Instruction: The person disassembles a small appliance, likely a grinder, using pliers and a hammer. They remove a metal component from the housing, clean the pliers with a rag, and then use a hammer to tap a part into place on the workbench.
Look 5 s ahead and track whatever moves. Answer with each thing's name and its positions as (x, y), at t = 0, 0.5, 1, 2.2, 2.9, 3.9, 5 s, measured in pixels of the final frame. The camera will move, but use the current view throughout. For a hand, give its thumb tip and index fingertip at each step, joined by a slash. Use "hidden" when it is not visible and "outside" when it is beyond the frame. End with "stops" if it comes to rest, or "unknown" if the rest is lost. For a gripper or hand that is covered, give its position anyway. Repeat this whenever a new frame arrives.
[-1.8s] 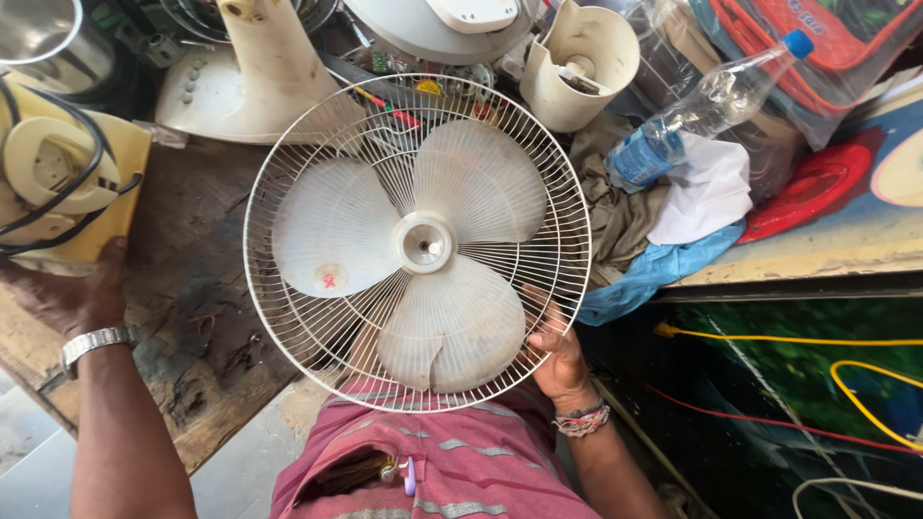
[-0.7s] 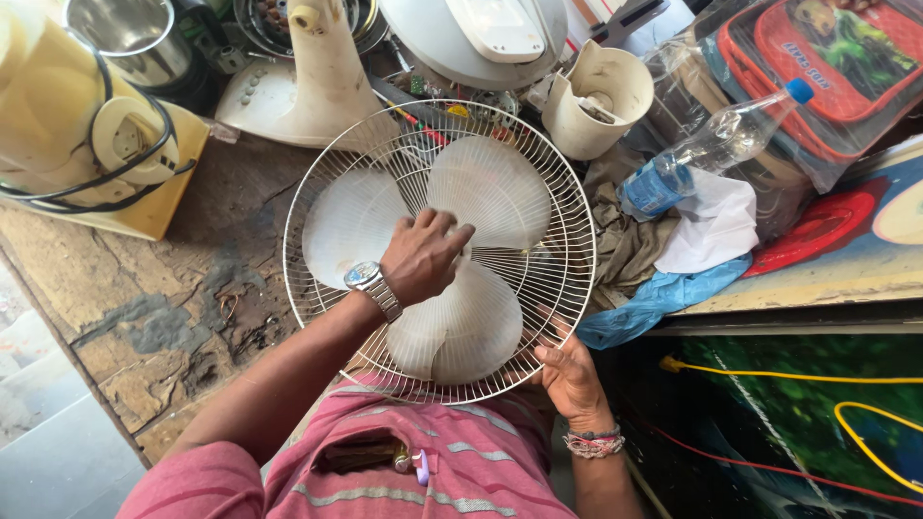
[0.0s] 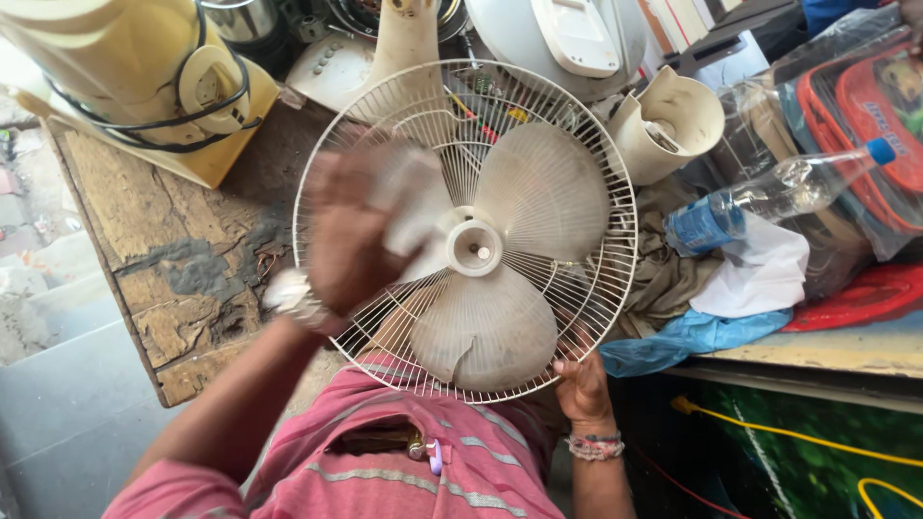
wire fan guard with blades: (466, 234) (271, 210) (102, 77) (113, 21) stops
round grey fan base with white panel: (555, 40) (555, 40) (555, 40) (557, 11) outside (502, 10) (502, 10)
small steel grinder jar with handle: hidden hidden hidden hidden hidden (629, 66) (372, 262)
round cream jar lid: hidden hidden hidden hidden (603, 44) (622, 37) (441, 202)
left hand: (431, 238)/(418, 163) outside/(35, 201) outside (405, 261)/(381, 211) (408, 256)/(383, 206) (417, 259)/(389, 204) (330, 285)/(326, 258)
right hand: (559, 367)/(558, 316) (472, 293)/(453, 233) (447, 284)/(449, 244) (573, 82)/(570, 75) (540, 11)/outside (591, 55)/(646, 36) (468, 196)/(461, 197)

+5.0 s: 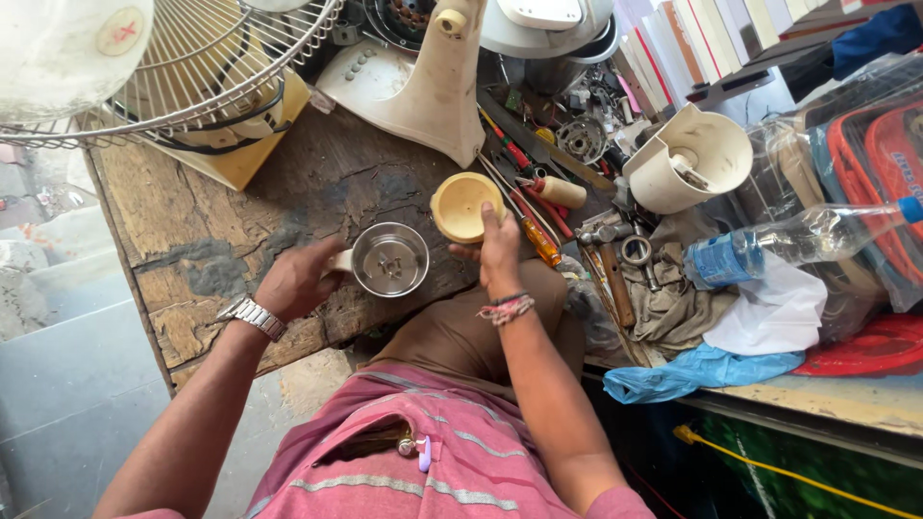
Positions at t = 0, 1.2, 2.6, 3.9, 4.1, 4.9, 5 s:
small steel grinder jar with handle: (389, 259) (468, 224) (467, 223) (471, 226) (457, 246) (384, 224) (385, 222)
round cream jar lid: (466, 206) (364, 165) stops
small oil bottle with red cap: (561, 192) (561, 192) (561, 192) (561, 192) (561, 192) (600, 181) (605, 189)
left hand: (347, 279)/(345, 252) (418, 242)/(421, 216) (416, 244)/(420, 216) (440, 265)/(419, 209) (411, 203)/(436, 242) (350, 203)/(415, 204) (354, 193)/(395, 189)
right hand: (490, 202)/(482, 202) (490, 204)/(467, 194) (495, 203)/(467, 193) (489, 200)/(461, 197) (479, 200)/(446, 205) (582, 191)/(615, 163) (591, 195)/(626, 168)

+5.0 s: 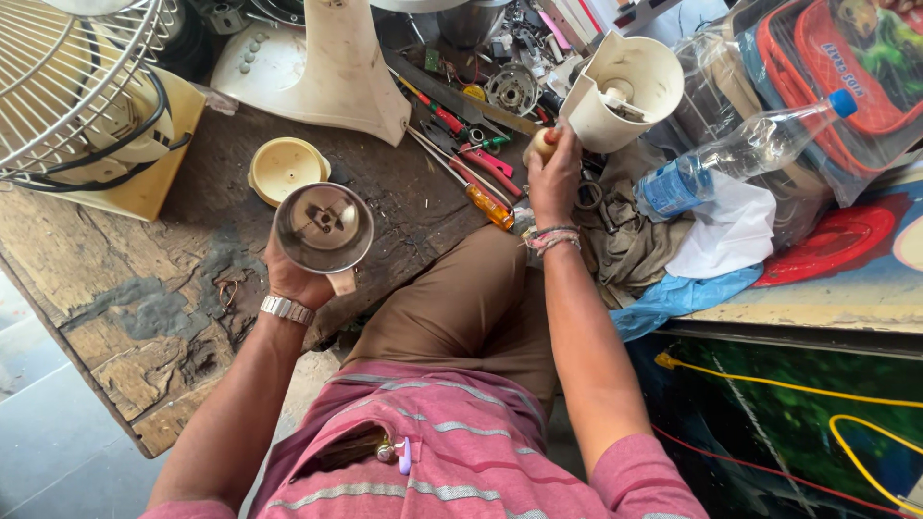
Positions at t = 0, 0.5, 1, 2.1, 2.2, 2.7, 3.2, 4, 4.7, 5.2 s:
small steel grinder jar with handle: (323, 228) (347, 219) (336, 237) (340, 221) (344, 211) (361, 202) (375, 209) (367, 178) (395, 226) (345, 221)
red-handled pliers: (487, 172) (482, 163) (479, 169) (519, 111) (506, 142) (422, 226) (417, 222) (423, 234) (342, 244) (287, 251)
left hand: (280, 206)/(326, 191) (292, 202)/(326, 198) (302, 213)/(327, 206) (292, 205)/(322, 206) (293, 193)/(327, 194) (307, 168)/(335, 176) (320, 170)/(335, 178) (297, 149)/(249, 114) (397, 269)/(367, 227) (291, 262)/(271, 239)
right hand: (533, 152)/(561, 118) (491, 190)/(496, 163) (498, 191)/(487, 172) (523, 146)/(527, 131) (516, 184)/(520, 164) (463, 248)/(439, 219) (448, 246)/(439, 221) (420, 261)/(433, 216) (347, 268)/(340, 257) (415, 210)/(412, 192)

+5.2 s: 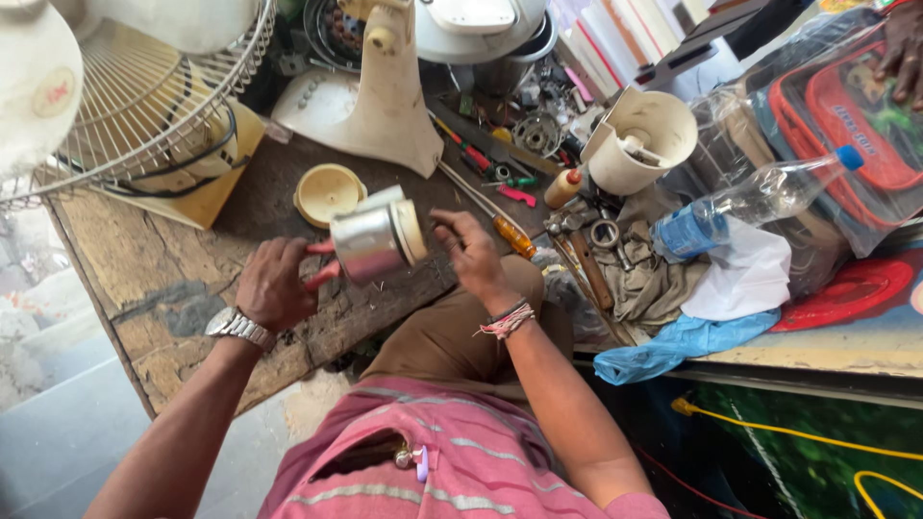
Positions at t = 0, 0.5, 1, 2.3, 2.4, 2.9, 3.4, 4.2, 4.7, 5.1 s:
small steel grinder jar with handle: (376, 239) (382, 254) (384, 264) (383, 249) (386, 250) (396, 240) (395, 246) (387, 266) (393, 252) (393, 250)
red-handled pliers: (320, 262) (321, 273) (326, 275) (321, 268) (324, 268) (332, 262) (314, 255) (324, 273) (336, 258) (341, 249)
left hand: (322, 273)/(307, 250) (308, 288)/(309, 260) (315, 288)/(313, 273) (322, 279)/(308, 267) (316, 282)/(312, 266) (321, 280)/(339, 265) (307, 268)/(317, 248) (336, 292)/(333, 279) (334, 281)/(347, 255) (329, 276)/(350, 245)
right hand: (442, 234)/(440, 218) (418, 262)/(418, 248) (420, 253)/(431, 258) (423, 265)/(418, 246) (427, 258)/(422, 244) (429, 254)/(427, 234) (429, 250)/(423, 240) (422, 254)/(419, 258) (426, 259)/(422, 250) (426, 251)/(423, 247)

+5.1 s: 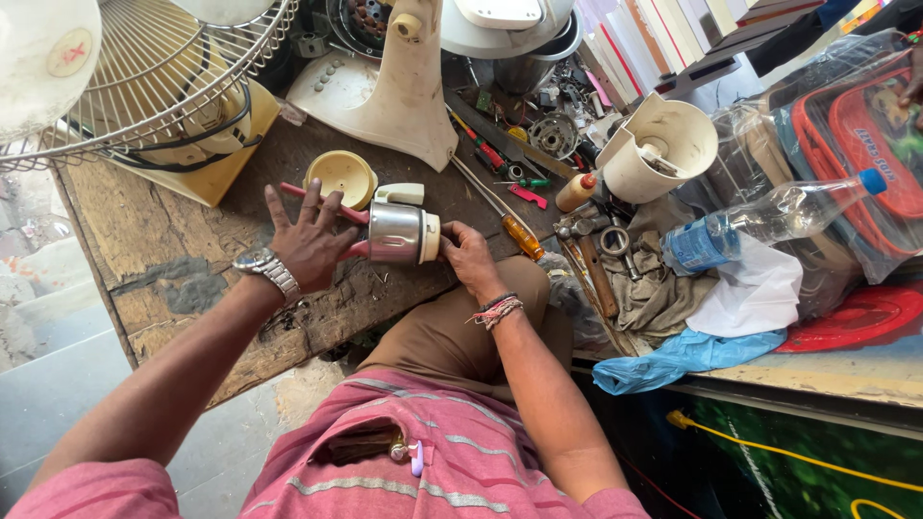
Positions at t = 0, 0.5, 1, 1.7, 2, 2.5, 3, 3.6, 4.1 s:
small steel grinder jar with handle: (402, 234) (405, 233) (409, 240) (395, 234) (395, 233) (399, 231) (396, 235) (409, 231) (441, 209)
red-handled pliers: (350, 229) (356, 229) (361, 240) (346, 243) (349, 243) (353, 238) (349, 242) (358, 241) (323, 237)
left hand: (336, 254)/(359, 226) (341, 251)/(363, 227) (340, 266)/(357, 248) (339, 273)/(351, 249) (347, 269)/(351, 249) (338, 273)/(356, 245) (333, 271)/(356, 244) (343, 274)/(368, 241) (309, 269)/(320, 250)
right hand: (435, 237)/(432, 233) (437, 235)/(433, 232) (444, 225)/(445, 222) (454, 217)/(452, 218) (459, 218)/(459, 217) (435, 241)/(434, 222) (435, 237)/(432, 221) (444, 233)/(442, 216) (493, 214)/(468, 206)

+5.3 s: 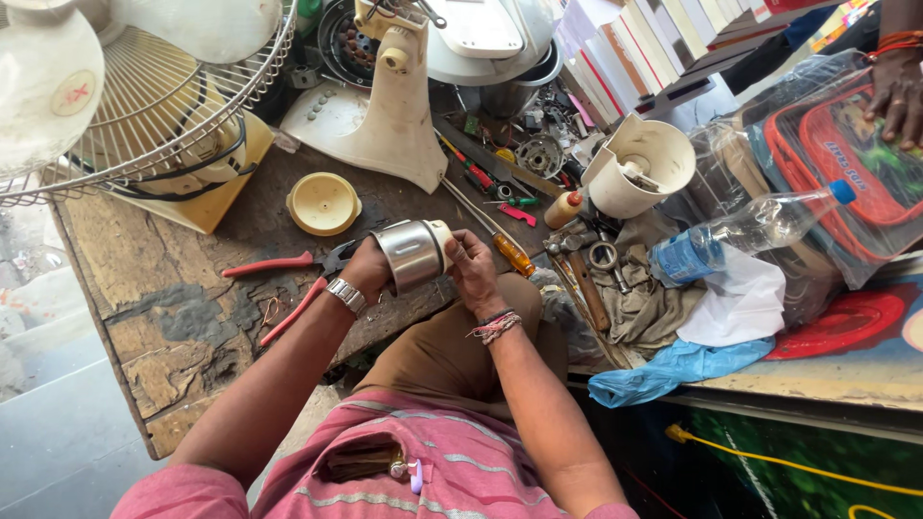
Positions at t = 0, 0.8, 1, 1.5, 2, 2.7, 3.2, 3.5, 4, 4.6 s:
small steel grinder jar with handle: (412, 254) (404, 254) (389, 254) (397, 255) (425, 249) (420, 293) (307, 236) (313, 230) (353, 224) (376, 211)
red-handled pliers: (298, 281) (298, 281) (298, 281) (298, 281) (298, 281) (298, 281) (317, 291) (332, 286) (442, 267) (451, 276)
left hand: (409, 244)/(417, 238) (406, 244)/(414, 236) (387, 241)/(398, 238) (402, 252)/(412, 241) (367, 222)/(369, 211) (403, 242)/(433, 251) (240, 213)/(302, 208) (288, 211)/(318, 203) (327, 195)/(344, 195) (327, 195)/(363, 190)
right hand: (453, 242)/(445, 240) (448, 243)/(432, 238) (439, 250)/(423, 251) (440, 250)/(427, 242) (474, 229)/(438, 228) (440, 243)/(430, 245) (344, 289)/(330, 268) (362, 293)/(350, 271) (451, 276)/(462, 236) (451, 305)/(450, 258)

